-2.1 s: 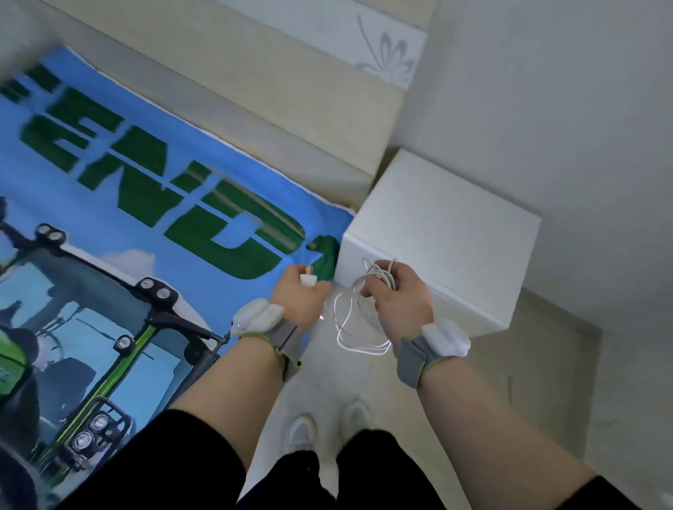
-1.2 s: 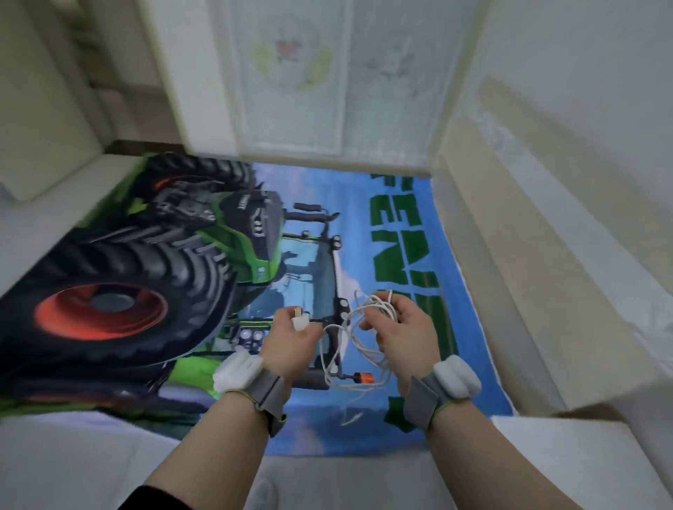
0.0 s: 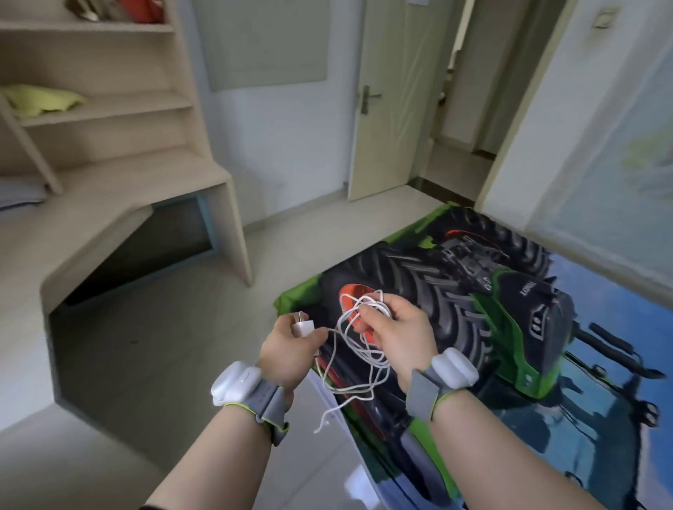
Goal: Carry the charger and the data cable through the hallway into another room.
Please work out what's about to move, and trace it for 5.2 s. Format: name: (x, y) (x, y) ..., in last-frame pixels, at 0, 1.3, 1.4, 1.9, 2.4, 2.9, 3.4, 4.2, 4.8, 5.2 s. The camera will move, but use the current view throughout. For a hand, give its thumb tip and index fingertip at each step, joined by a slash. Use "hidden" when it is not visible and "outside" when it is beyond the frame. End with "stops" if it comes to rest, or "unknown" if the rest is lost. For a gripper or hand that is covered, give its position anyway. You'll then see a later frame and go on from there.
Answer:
white USB wall charger: (304, 329) (219, 163) (225, 156) (246, 131) (265, 110) (296, 108) (337, 104) (375, 96) (406, 96) (418, 95)
white USB data cable: (355, 345) (242, 165) (247, 157) (265, 133) (275, 117) (304, 111) (342, 106) (377, 99) (411, 97) (423, 97)
left hand: (323, 324)/(309, 316) (228, 155)/(222, 158) (234, 148)/(228, 151) (253, 128)/(249, 130) (270, 109)/(269, 111) (301, 107)/(299, 109) (340, 101)/(337, 105) (378, 94)/(377, 97) (409, 93)/(406, 96) (422, 93)/(419, 95)
right hand: (358, 304)/(355, 300) (246, 147)/(245, 146) (250, 141)/(249, 140) (267, 123)/(266, 121) (281, 108)/(281, 107) (310, 103)/(310, 102) (348, 98)/(348, 96) (385, 91)/(385, 90) (417, 91)/(417, 91) (430, 91)/(430, 90)

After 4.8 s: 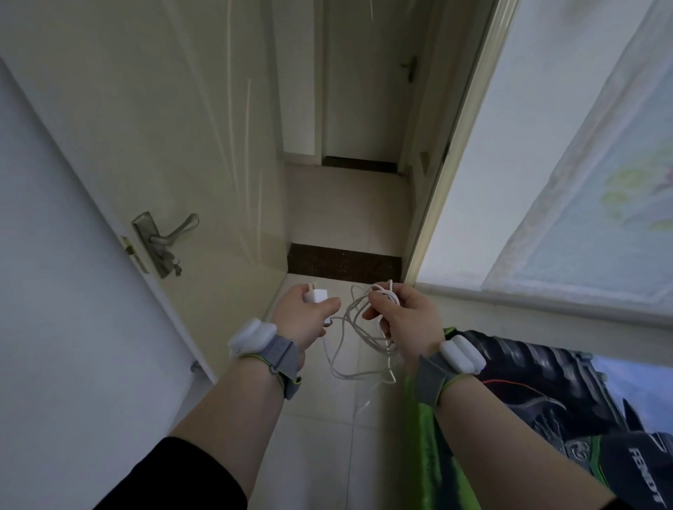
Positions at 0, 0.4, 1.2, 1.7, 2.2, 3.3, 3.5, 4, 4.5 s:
white USB wall charger: (318, 299) (331, 249) (336, 179) (354, 142) (351, 117) (346, 88) (340, 83) (323, 73) (303, 62)
white USB data cable: (364, 328) (367, 269) (359, 190) (377, 152) (370, 127) (361, 91) (353, 86) (335, 77) (316, 68)
left hand: (333, 297)/(308, 283) (346, 248)/(326, 240) (346, 177)/(336, 176) (363, 141)/(356, 140) (357, 121)/(356, 116) (351, 90)/(349, 88) (345, 86)/(345, 84) (328, 74)/(328, 74) (309, 64)/(307, 62)
right hand: (370, 295)/(368, 294) (377, 241)/(374, 239) (364, 173)/(363, 171) (383, 132)/(380, 136) (377, 111)/(375, 114) (364, 84)/(361, 84) (357, 81)/(353, 79) (336, 70)/(334, 70) (315, 59)/(313, 61)

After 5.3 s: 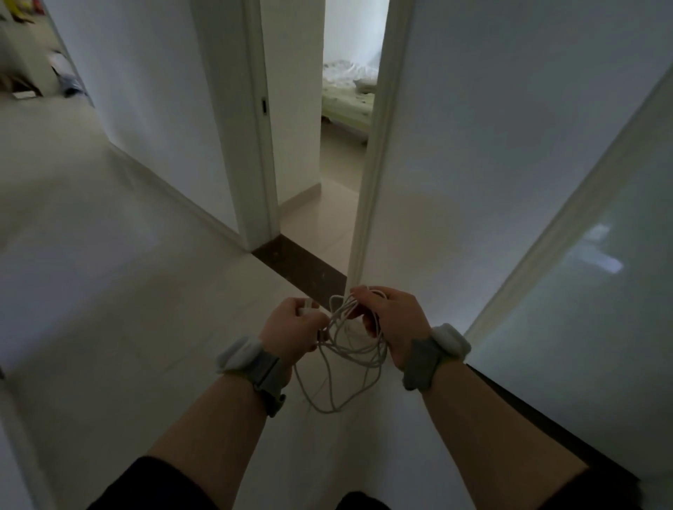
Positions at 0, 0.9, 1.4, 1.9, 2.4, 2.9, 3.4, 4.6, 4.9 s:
white USB wall charger: (307, 309) (276, 158) (275, 123) (302, 97) (327, 80) (364, 74) (393, 70) (440, 59) (450, 58)
white USB data cable: (346, 343) (291, 174) (284, 135) (310, 108) (331, 90) (367, 84) (396, 79) (443, 67) (453, 66)
left hand: (325, 317)/(320, 309) (295, 163)/(287, 159) (285, 130)/(284, 124) (307, 102)/(310, 98) (331, 84)/(334, 81) (367, 78)/(369, 75) (396, 73)/(397, 71) (441, 61)/(443, 61) (452, 61)/(453, 59)
right hand: (362, 289)/(352, 304) (297, 152)/(297, 158) (290, 117)/(288, 120) (314, 92)/(313, 98) (340, 77)/(338, 84) (377, 73)/(373, 81) (406, 69)/(403, 78) (451, 61)/(448, 66) (461, 61)/(458, 68)

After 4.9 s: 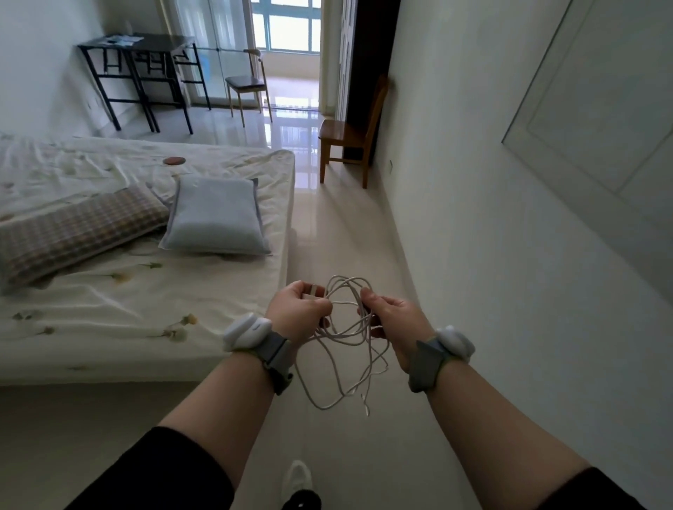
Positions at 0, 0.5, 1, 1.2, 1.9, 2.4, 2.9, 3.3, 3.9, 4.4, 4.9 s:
white USB wall charger: (310, 295) (312, 192) (330, 134) (330, 122) (314, 92) (315, 82) (316, 71) (311, 62) (304, 52) (279, 49) (253, 40)
white USB data cable: (343, 332) (333, 220) (348, 153) (347, 140) (327, 107) (329, 91) (326, 78) (320, 69) (314, 57) (289, 54) (263, 47)
left hand: (327, 311)/(329, 300) (324, 201)/(326, 195) (340, 139)/(340, 136) (341, 126)/(340, 123) (322, 95)/(321, 92) (323, 82)/(319, 83) (323, 70)/(319, 74) (317, 62)/(314, 64) (310, 48)/(306, 54) (286, 48)/(281, 50) (259, 40)/(255, 40)
right hand: (361, 292)/(356, 310) (349, 194)/(346, 212) (361, 133)/(355, 148) (360, 122)/(355, 136) (343, 101)/(338, 103) (340, 77)/(336, 82) (333, 69)/(330, 72) (324, 60)/(324, 65) (313, 48)/(312, 51) (288, 48)/(287, 49) (274, 48)/(266, 47)

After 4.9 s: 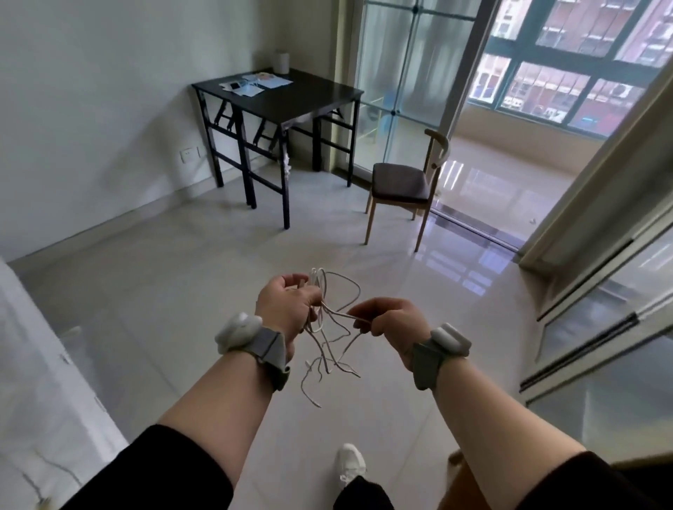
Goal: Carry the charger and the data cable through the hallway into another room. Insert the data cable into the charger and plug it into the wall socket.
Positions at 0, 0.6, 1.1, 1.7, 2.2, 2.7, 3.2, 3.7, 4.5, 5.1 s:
white USB wall charger: (298, 287) (290, 184) (214, 154) hidden hidden hidden hidden hidden hidden hidden
white USB data cable: (330, 324) (319, 216) (245, 174) (202, 131) (184, 101) (147, 83) (134, 76) (150, 72) (141, 73) (143, 74)
left hand: (320, 298)/(312, 280) (312, 190)/(306, 181) (235, 153)/(226, 150) (196, 118)/(190, 118) (174, 87)/(169, 87) (134, 62)/(132, 63) (123, 60)/(123, 58) (137, 64)/(138, 63) (132, 75)/(133, 76) (130, 77)/(130, 75)
right hand: (381, 337)/(351, 318) (334, 235)/(329, 229) (261, 171)/(266, 173) (206, 124)/(205, 123) (207, 113)/(202, 110) (182, 98)/(183, 100) (174, 87)/(169, 85) (167, 69)/(164, 68) (143, 52)/(140, 55) (139, 49)/(135, 52)

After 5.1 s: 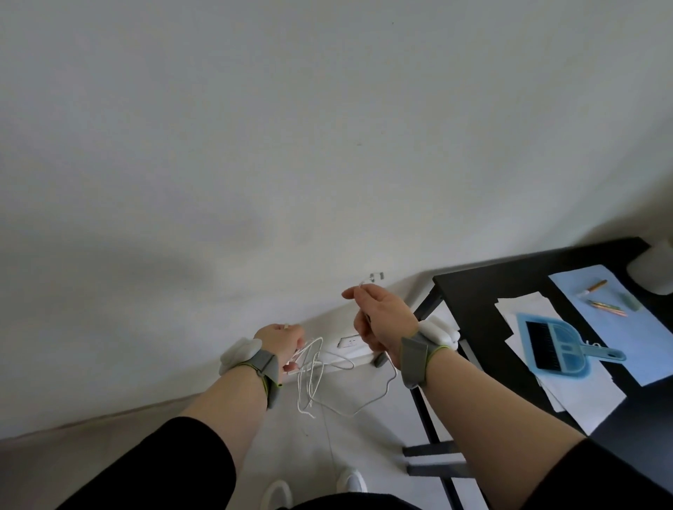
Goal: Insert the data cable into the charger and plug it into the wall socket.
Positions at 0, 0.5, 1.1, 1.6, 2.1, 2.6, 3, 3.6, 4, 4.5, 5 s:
white USB wall charger: hidden hidden (298, 300) (312, 276) (319, 272) (322, 272) (345, 286) (374, 296) (368, 323) (360, 358) (360, 358)
white USB data cable: (328, 374) (319, 387) (326, 415) (330, 417) (329, 413) (326, 410) (341, 407) (367, 387) (354, 404) (343, 387) (339, 395)
left hand: (298, 332)/(300, 334) (297, 315)/(298, 317) (295, 280)/(305, 283) (304, 260)/(316, 269) (314, 254)/(321, 260) (321, 259)/(323, 258) (340, 275)/(351, 271) (356, 361)/(369, 337) (358, 378)/(355, 383) (329, 359)/(331, 352) (340, 371)/(340, 364)
right hand: (357, 292)/(343, 298) (338, 291)/(323, 306) (327, 286)/(317, 308) (334, 283)/(335, 315) (335, 284)/(338, 315) (336, 279)/(331, 311) (353, 278)/(338, 300) (374, 299)/(369, 311) (369, 324)/(367, 333) (359, 365)/(361, 366) (354, 365)/(365, 358)

